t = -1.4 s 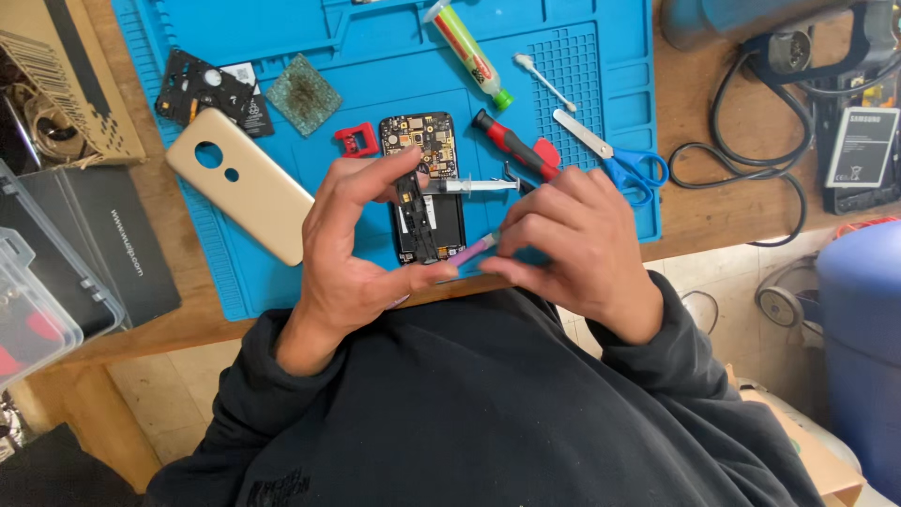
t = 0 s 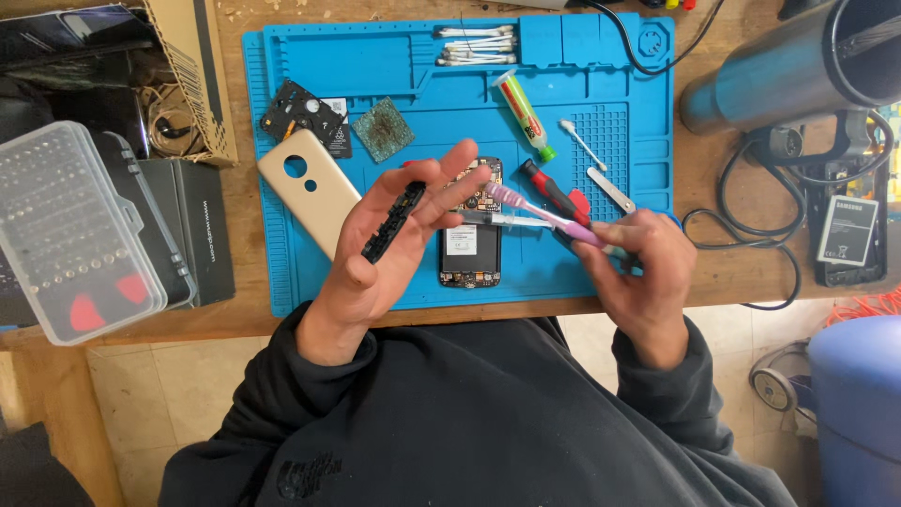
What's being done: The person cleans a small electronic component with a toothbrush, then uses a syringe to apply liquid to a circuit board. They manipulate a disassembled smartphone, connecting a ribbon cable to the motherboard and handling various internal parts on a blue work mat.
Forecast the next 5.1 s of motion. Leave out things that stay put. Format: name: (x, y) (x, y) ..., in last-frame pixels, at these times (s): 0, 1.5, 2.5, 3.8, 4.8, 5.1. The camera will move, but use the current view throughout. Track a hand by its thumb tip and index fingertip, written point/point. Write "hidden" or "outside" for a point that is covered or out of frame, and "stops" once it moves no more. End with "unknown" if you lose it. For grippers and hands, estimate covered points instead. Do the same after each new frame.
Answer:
small black phone speaker module: (394, 221) (242, 192) (419, 255) (419, 265) (414, 260) (412, 259)
pink and white toothbrush: (566, 225) (431, 247) (536, 223) (520, 276) (513, 266) (508, 274)
left hand: (362, 271)/(436, 172) (210, 266)/(253, 128) (445, 307)/(429, 202) (435, 331)/(436, 220) (435, 336)/(425, 201) (441, 335)/(423, 199)
right hand: (576, 242)/(597, 235) (471, 276)/(460, 252) (561, 236)/(580, 218) (558, 285)/(560, 263) (543, 275)/(544, 249) (536, 279)/(537, 259)

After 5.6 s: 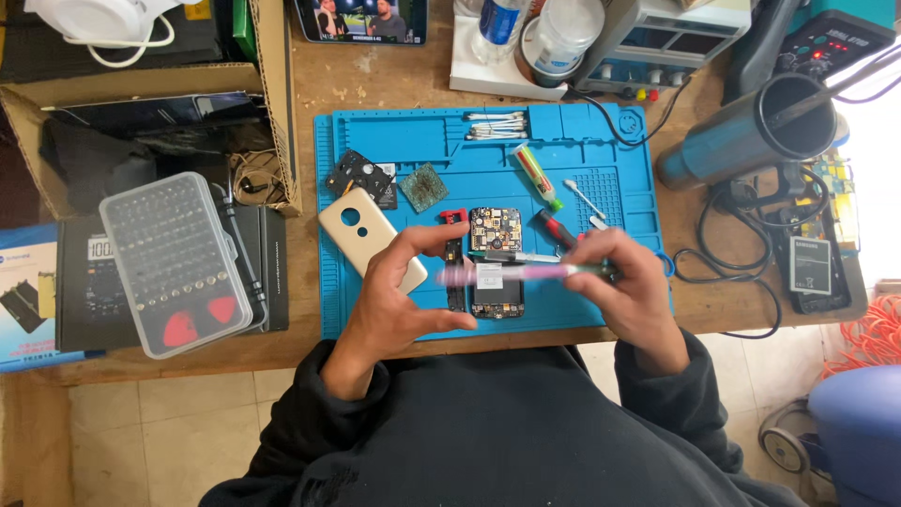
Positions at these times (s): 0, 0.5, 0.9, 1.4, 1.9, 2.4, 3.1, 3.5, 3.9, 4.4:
small black phone speaker module: (455, 276) (452, 276) (444, 266) (457, 279) (455, 272) (426, 293) (436, 307) (456, 312) (447, 327) (447, 323)
pink and white toothbrush: (542, 272) (540, 279) (539, 276) (543, 273) (543, 266) (519, 288) (520, 266) (554, 235) (556, 217) (567, 192)
left hand: (481, 335)/(460, 228) (471, 337)/(452, 231) (478, 313)/(446, 218) (477, 338)/(459, 231) (472, 325)/(456, 226) (451, 336)/(421, 252) (459, 324)/(448, 288) (467, 328)/(457, 290) (470, 341)/(461, 288) (460, 323)/(447, 317)
right hand: (561, 278)/(567, 261) (567, 287)/(576, 269) (566, 284)/(571, 265) (573, 286)/(578, 268) (573, 272)/(568, 258) (540, 297)/(541, 276) (548, 291)/(555, 284) (606, 259)/(615, 258) (611, 241)/(618, 245) (620, 239)/(629, 242)

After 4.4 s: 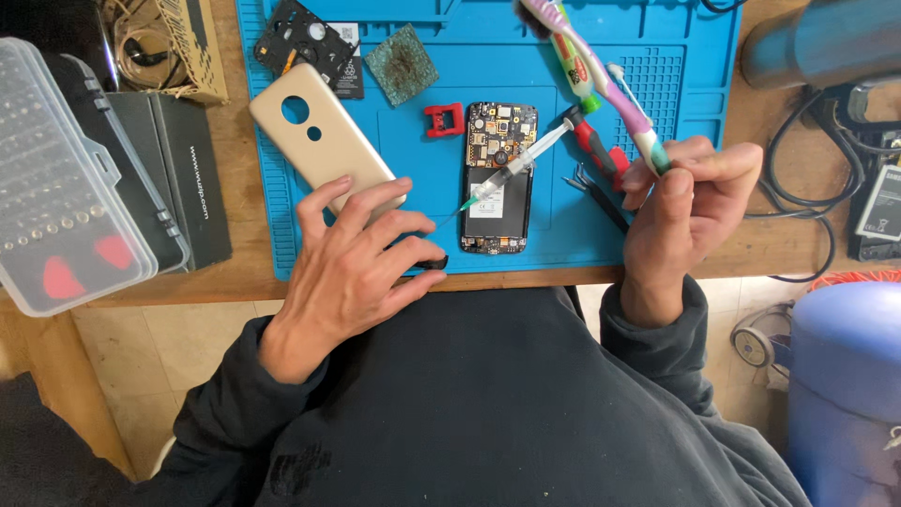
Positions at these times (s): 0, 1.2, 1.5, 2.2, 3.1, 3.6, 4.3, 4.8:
small black phone speaker module: (428, 262) (473, 249) (528, 241) (504, 275) (490, 252) (483, 253) (473, 253) (475, 256)
pink and white toothbrush: (612, 92) (533, 212) (608, 177) (565, 212) (575, 268) (579, 266) (579, 277) (569, 265)
left hand: (445, 261)/(428, 257) (449, 249)/(444, 238) (514, 277)/(501, 271) (523, 353)/(534, 206) (517, 331)/(503, 200) (502, 328)/(490, 190) (500, 318)/(478, 190) (493, 326)/(481, 194)
right hand: (678, 175)/(686, 176) (485, 267)/(482, 246) (550, 213)/(531, 213) (512, 242)/(511, 236) (590, 266)/(583, 264) (593, 270)/(584, 267) (603, 281)/(591, 264) (598, 264)/(581, 250)

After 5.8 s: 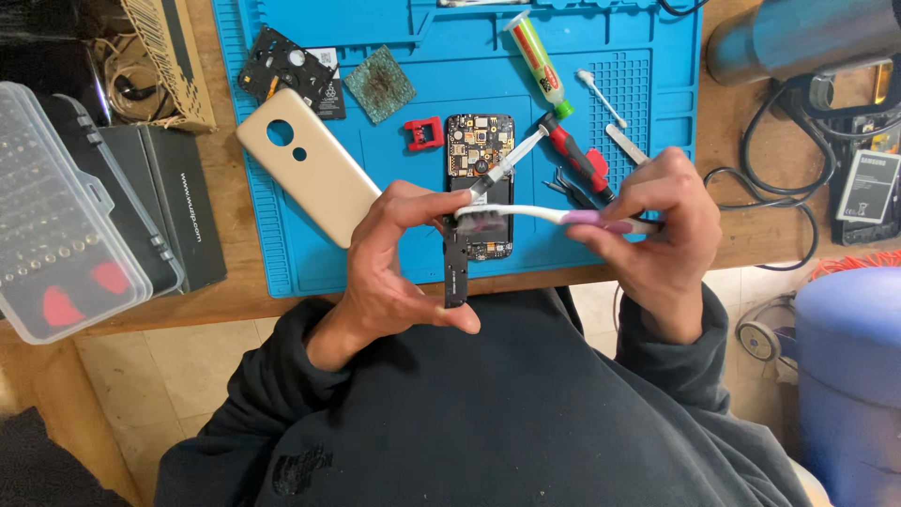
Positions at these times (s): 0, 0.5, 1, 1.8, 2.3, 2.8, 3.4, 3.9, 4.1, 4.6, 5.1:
small black phone speaker module: (455, 262) (449, 262) (455, 239) (465, 233) (461, 251) (450, 259) (434, 271) (387, 231) (397, 129) (458, 108) (441, 75)
pink and white toothbrush: (574, 217) (618, 242) (602, 226) (583, 237) stops
black curved tweezers: (577, 196) (577, 196) (577, 196) (489, 116) (418, 51) (412, 61) (403, 73) (552, 114) (575, 115) (606, 86) (586, 44)
left hand: (476, 328)/(460, 201) (478, 337)/(446, 203) (491, 285)/(447, 187) (492, 272)/(456, 193) (489, 293)/(455, 200) (480, 302)/(448, 206) (460, 324)/(425, 213) (427, 318)/(370, 137) (397, 259)/outside (489, 185)/(457, 21) (463, 128)/outside
right hand: (566, 230)/(616, 216) (610, 243)/(638, 239) (595, 224)/(605, 220) (603, 192)/(627, 195) (422, 61)/outside outside (407, 100)/(405, 59) (539, 157)/(561, 89) (565, 161)/(585, 102) (600, 109)/(636, 90) (602, 55)/(624, 38)

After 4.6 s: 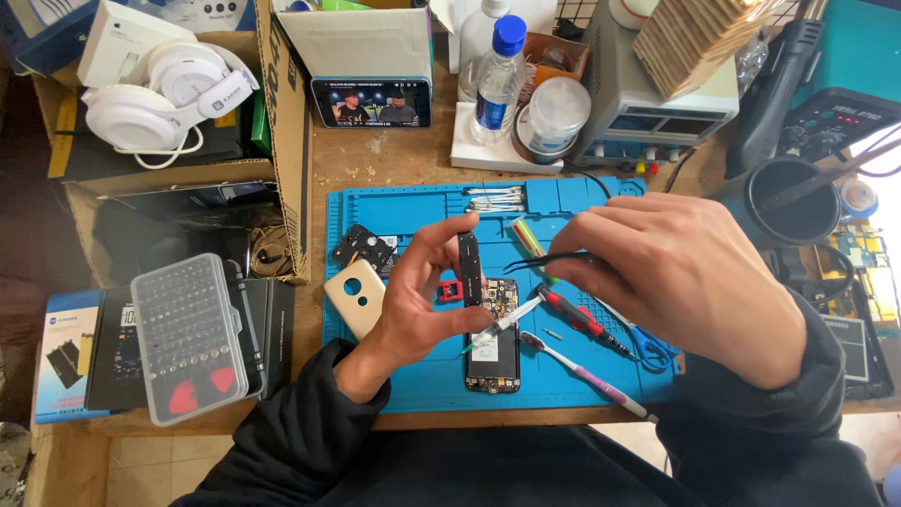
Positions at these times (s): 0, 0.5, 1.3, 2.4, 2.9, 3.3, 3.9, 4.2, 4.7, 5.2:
small black phone speaker module: (469, 269) (460, 250) (480, 292) (453, 265) (454, 270) (461, 272) (461, 273) (459, 266) (455, 252) (394, 259)
black curved tweezers: (555, 259) (546, 235) (512, 275) (535, 246) (527, 242) (520, 251) (507, 259) (511, 256) (498, 246) (436, 244)
left hand: (488, 317)/(470, 224) (473, 281)/(463, 208) (465, 277)/(466, 282) (484, 300)/(434, 231) (487, 303)/(429, 240) (491, 309)/(441, 242) (487, 312)/(442, 243) (490, 315)/(439, 217) (538, 374)/(522, 363) (542, 409)/(524, 426)
right hand: (549, 271)/(573, 261) (554, 242)/(568, 233) (492, 298)/(505, 291) (532, 258)/(535, 237) (518, 259)/(530, 242) (508, 260)/(518, 252) (502, 267)/(517, 269) (505, 261)/(519, 266) (500, 250)/(521, 256) (432, 252)/(435, 251)

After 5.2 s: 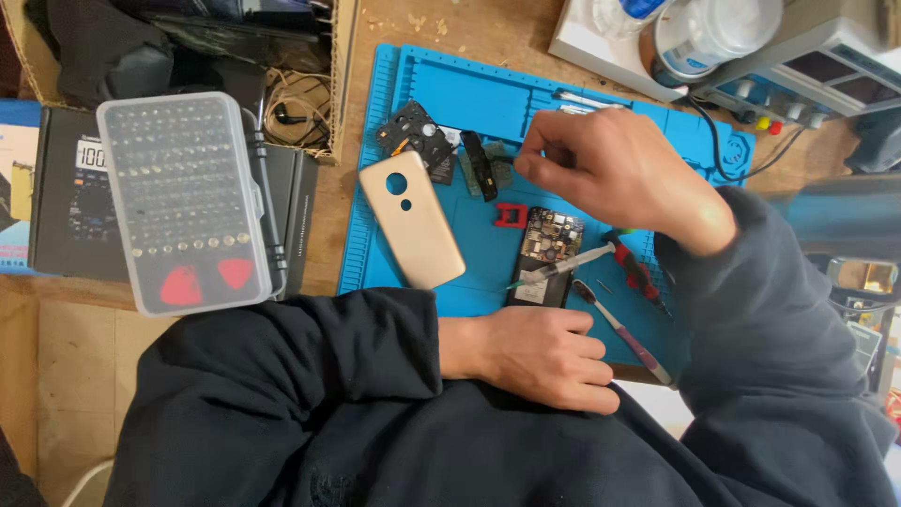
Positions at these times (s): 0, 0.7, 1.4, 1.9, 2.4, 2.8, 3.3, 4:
small black phone speaker module: (479, 166) (420, 134) (439, 156) stops
black curved tweezers: (532, 159) (469, 118) (654, 320) (613, 318) (537, 302) (596, 332) (631, 334) (629, 318)
left hand: (613, 376)/(585, 386) (596, 362)/(575, 378) (605, 396)/(574, 386) (584, 393)/(549, 383) (588, 350)/(569, 345) (615, 394)/(596, 384) (646, 410)/(623, 401) (623, 401)/(620, 383)
right hand: (525, 169)/(523, 166) (464, 120)/(476, 114) (632, 314)/(629, 302) (604, 293)/(602, 301) (551, 299)/(545, 299) (593, 309)/(590, 300) (629, 317)/(621, 310) (622, 306)/(619, 297)

